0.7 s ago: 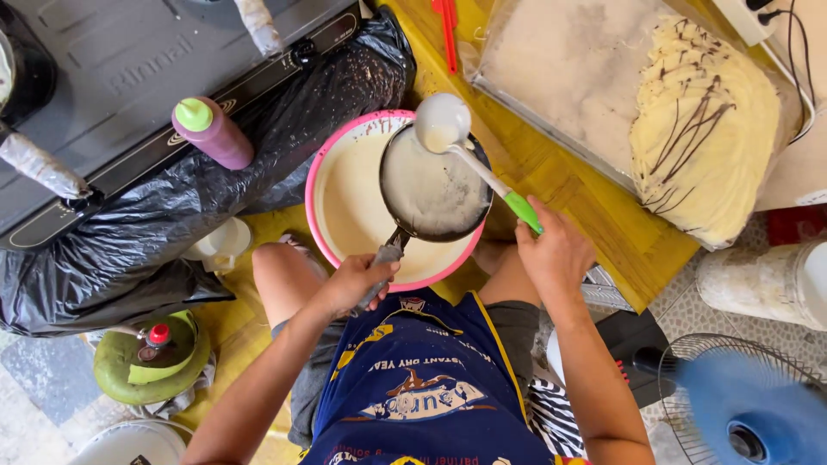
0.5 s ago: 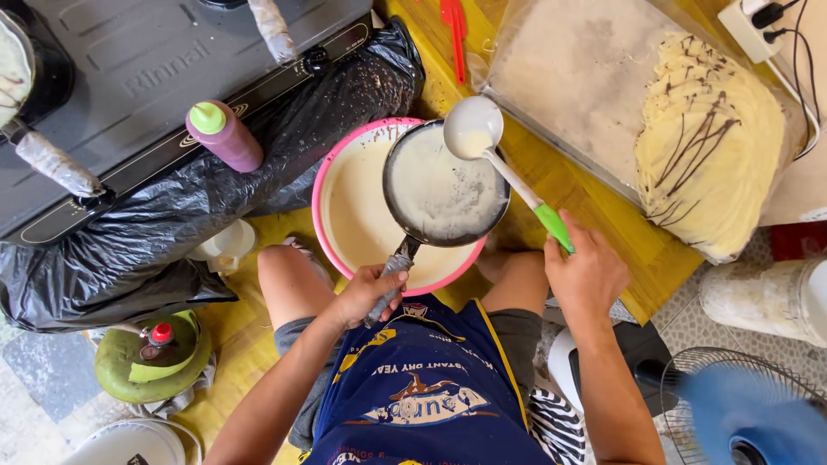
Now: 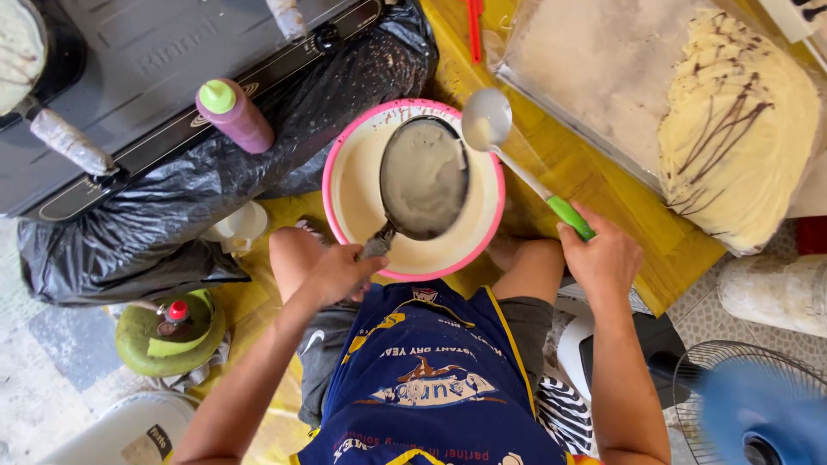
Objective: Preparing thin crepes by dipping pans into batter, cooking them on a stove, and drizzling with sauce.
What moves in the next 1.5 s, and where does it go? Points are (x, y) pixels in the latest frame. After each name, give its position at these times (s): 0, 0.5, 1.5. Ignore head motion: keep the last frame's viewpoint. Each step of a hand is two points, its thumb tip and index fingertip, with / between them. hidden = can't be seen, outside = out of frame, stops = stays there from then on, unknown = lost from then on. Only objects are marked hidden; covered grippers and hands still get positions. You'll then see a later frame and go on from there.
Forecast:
small black frying pan with wrapped handle: (424, 180) (423, 192) (397, 171)
metal ladle with green handle: (527, 177) (474, 239) (456, 236)
left hand: (385, 259)/(369, 270) (350, 257)/(335, 262) (383, 253)/(378, 270)
right hand: (560, 229)/(573, 208) (506, 262)/(499, 251) (329, 19)/(340, 25)

